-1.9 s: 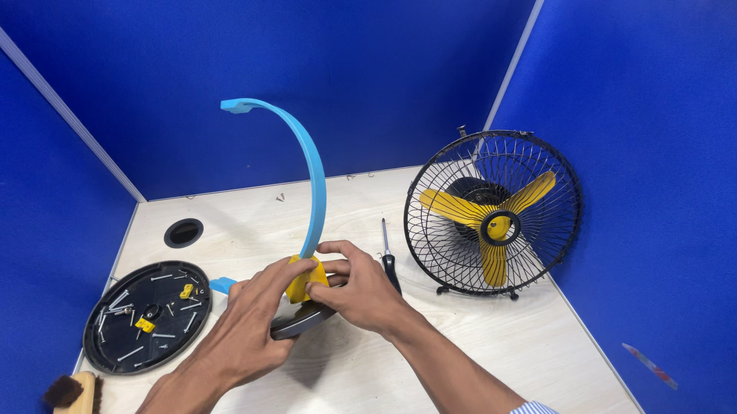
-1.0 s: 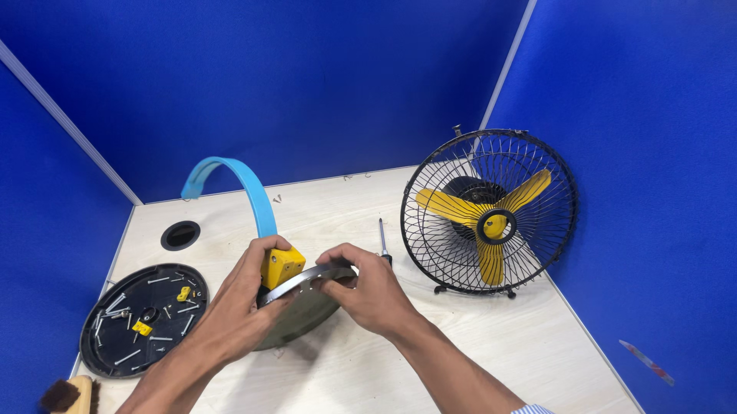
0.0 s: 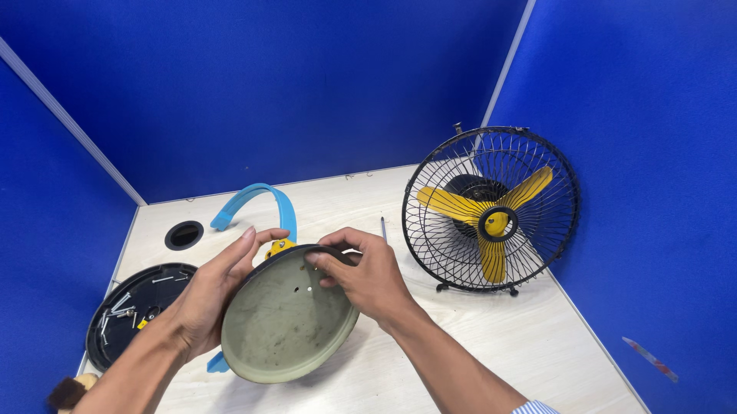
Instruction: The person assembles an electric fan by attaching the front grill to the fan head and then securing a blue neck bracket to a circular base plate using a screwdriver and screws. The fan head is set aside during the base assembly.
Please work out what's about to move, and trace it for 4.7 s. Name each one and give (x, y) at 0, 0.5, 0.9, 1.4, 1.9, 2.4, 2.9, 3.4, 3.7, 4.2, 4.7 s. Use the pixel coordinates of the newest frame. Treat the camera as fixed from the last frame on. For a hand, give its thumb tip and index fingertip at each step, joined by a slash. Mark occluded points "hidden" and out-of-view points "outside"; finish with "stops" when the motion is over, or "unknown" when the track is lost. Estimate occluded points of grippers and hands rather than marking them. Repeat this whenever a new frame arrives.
round grey-green base plate: (290, 314) (290, 316) (289, 322) (299, 326) (293, 331) (305, 333) (311, 338) (324, 340) (329, 338) stops
blue curved bracket with yellow mount: (288, 233) (295, 231) (293, 234) (292, 238) (287, 242) (295, 246) (293, 256) (290, 261) (293, 269) (293, 275) (301, 275)
left hand: (249, 228)/(285, 236) (255, 231)/(292, 239) (273, 249)/(299, 246) (295, 271)/(296, 254) (285, 246)/(307, 267) (306, 263)/(310, 268) (315, 321)/(318, 278) (325, 295)/(322, 280) (287, 270)/(282, 270) (288, 304)/(304, 311) (279, 298)/(280, 306)
right hand: (311, 258)/(315, 251) (315, 257)/(320, 253) (318, 262)/(322, 261) (326, 264)/(326, 262) (319, 269)/(320, 265) (327, 273)/(330, 266) (327, 283)/(328, 271) (341, 278)/(337, 269) (346, 280)/(342, 272) stops

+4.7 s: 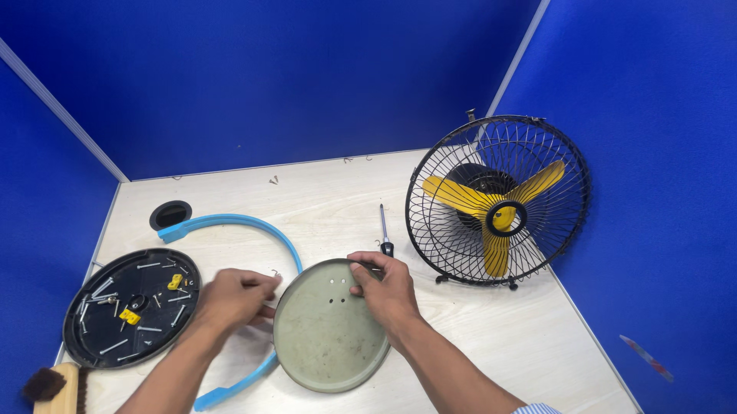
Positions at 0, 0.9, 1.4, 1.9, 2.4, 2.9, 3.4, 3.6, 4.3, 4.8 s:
round grey-green base plate: (332, 325) (331, 325) (330, 324) (329, 323) (325, 327) (329, 322) (328, 320) (324, 321) (323, 302) (326, 291)
silver screw: hidden hidden hidden (88, 298) (172, 262) (327, 254) (335, 269) (336, 266) (353, 246) (323, 254)
left hand: (276, 282)/(276, 290) (107, 342)/(97, 324) (91, 338)/(98, 321) (84, 346)/(89, 322) (166, 276)/(161, 264) (327, 263)/(319, 251) (332, 289)/(322, 242) (321, 287)/(302, 247) (304, 268)/(311, 265) (308, 261)/(321, 253)
right hand: (351, 267)/(346, 260) (351, 266)/(346, 259) (350, 266)/(346, 258) (349, 266)/(344, 258) (344, 270)/(335, 262) (329, 265)/(328, 269) (334, 261)/(333, 266) (334, 259)/(334, 266) (355, 247)/(353, 247) (329, 263)/(335, 254)

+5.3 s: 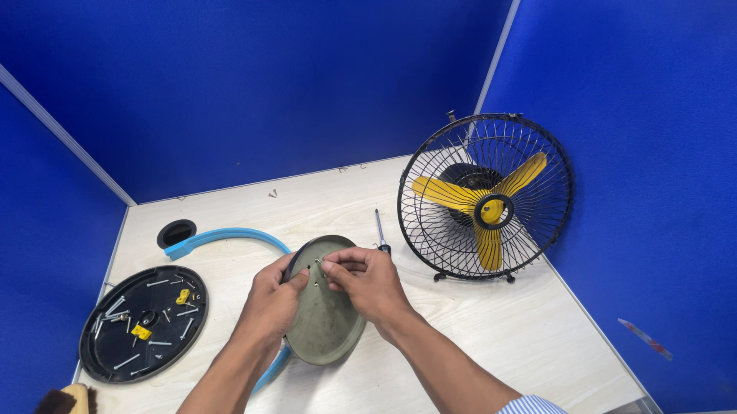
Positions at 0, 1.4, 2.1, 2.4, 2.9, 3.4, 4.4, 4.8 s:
round grey-green base plate: (324, 300) (321, 322) (334, 324) (337, 317) (307, 311) (292, 320) (286, 321) (293, 325)
blue curved bracket with yellow mount: (283, 247) (283, 247) (303, 267) (287, 247) (265, 241) (258, 248) (266, 252) (273, 253)
left hand: (307, 269)/(319, 263) (315, 264)/(327, 282) (295, 336)/(296, 308) (282, 295)/(277, 274) (272, 265)/(250, 251) (262, 270)/(248, 258) (263, 276)/(256, 266) (286, 323)/(257, 267)
right hand: (322, 268)/(323, 266) (323, 282)/(325, 253) (340, 281)/(338, 263) (350, 278)/(347, 260) (323, 277)/(321, 269) (302, 290)/(303, 283) (295, 289)/(295, 280) (300, 288)/(308, 271)

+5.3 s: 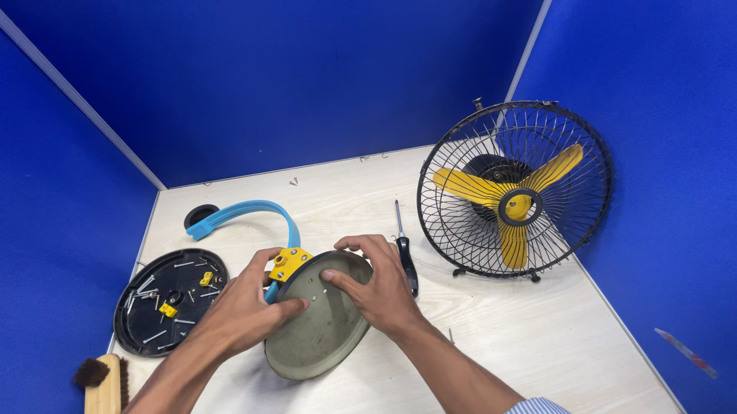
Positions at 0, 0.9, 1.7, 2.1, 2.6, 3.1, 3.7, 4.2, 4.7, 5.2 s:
round grey-green base plate: (319, 314) (320, 310) (317, 275) (316, 272) (315, 272) (314, 271) (311, 265) (308, 259) stops
blue curved bracket with yellow mount: (295, 241) (285, 244) (272, 225) (268, 222) (267, 222) (265, 221) (259, 219) (258, 210) stops
black-handled screwdriver: (402, 239) (400, 242) (391, 245) (378, 262) (375, 261) (374, 257) stops
silver screw: hidden (313, 275) (304, 245) (303, 240) (302, 241) (302, 241) (298, 238) (298, 230) stops
left hand: (307, 307)/(277, 254) (272, 241)/(286, 281) (265, 233)/(288, 251) (262, 230)/(290, 242) (265, 230)/(284, 237) (271, 229)/(289, 249) (266, 227)/(282, 241) (263, 222)/(281, 235) (265, 224)/(282, 237) (261, 215)/(279, 226)
right hand: (321, 277)/(335, 251) (392, 267)/(399, 245) (400, 261)/(399, 251) (389, 276)/(391, 265) (388, 279)/(390, 266) (390, 259)/(389, 256) (378, 259)/(383, 251) (381, 259)/(387, 260) (379, 257)/(388, 265) (364, 272)/(384, 249)

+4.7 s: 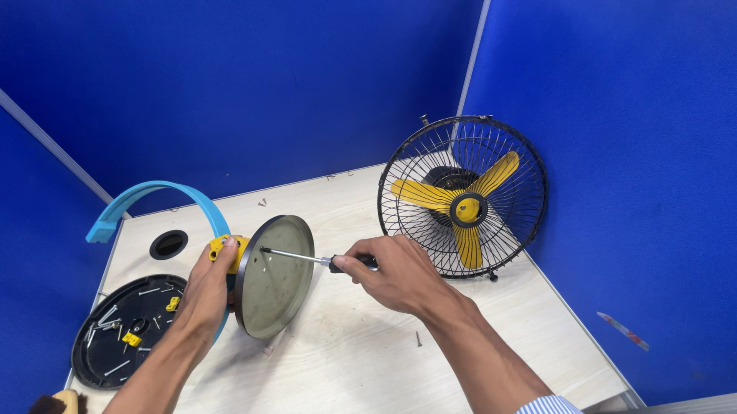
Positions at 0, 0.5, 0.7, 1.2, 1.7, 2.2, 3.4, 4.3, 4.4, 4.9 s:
round grey-green base plate: (274, 276) (273, 273) (271, 271) (271, 274) (274, 271) (268, 271) (289, 271) (293, 278) stops
blue curved bracket with yellow mount: (221, 230) (219, 226) (216, 225) (215, 229) (215, 233) (211, 234) (231, 234) (239, 237) stops
black-handled screwdriver: (333, 263) (331, 263) (330, 259) (330, 265) (328, 268) (342, 271) (373, 292) stops
silver screw: (264, 250) (261, 245) (258, 243) (263, 247) (260, 249) (250, 245) (273, 243) hidden hidden hidden
left hand: (229, 243)/(248, 256) (225, 235)/(245, 246) (222, 237)/(243, 246) (226, 240)/(238, 243) (221, 243)/(243, 245) (212, 242)/(238, 247) (240, 240)/(264, 252) (249, 243)/(266, 255) stops
right hand: (343, 267)/(353, 275) (329, 282)/(348, 259) (337, 273)/(345, 268) (336, 276)/(349, 277) (328, 274)/(340, 279) (342, 277)/(349, 285) (275, 249)/(280, 239) (287, 249)/(289, 256) stops

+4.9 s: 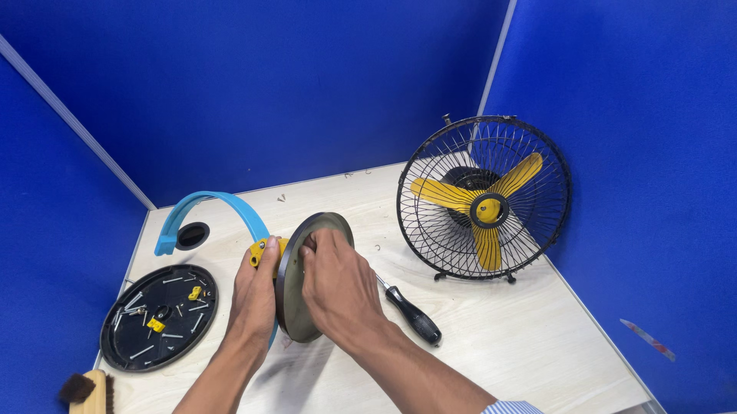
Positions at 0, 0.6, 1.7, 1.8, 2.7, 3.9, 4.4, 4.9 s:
round grey-green base plate: (311, 276) (310, 277) (293, 292) (288, 294) (275, 279) stops
blue curved bracket with yellow mount: (260, 233) (260, 233) (260, 227) (259, 227) (242, 201) (238, 199) (243, 200) (247, 197)
silver screw: hidden hidden (293, 246) (294, 244) (292, 223) stops
left hand: (270, 240)/(287, 252) (268, 240)/(289, 250) (248, 234)/(291, 246) (248, 237)/(290, 244) (263, 224)/(294, 231) (261, 269)/(291, 278) (245, 263)/(282, 269) (176, 222)/(239, 246)
right hand: (306, 249)/(313, 252) (308, 250)/(313, 250) (292, 263)/(311, 207) (291, 260)/(315, 208) (285, 243)/(323, 193) (303, 230)/(313, 191) (310, 231)/(322, 195) (304, 232)/(314, 196)

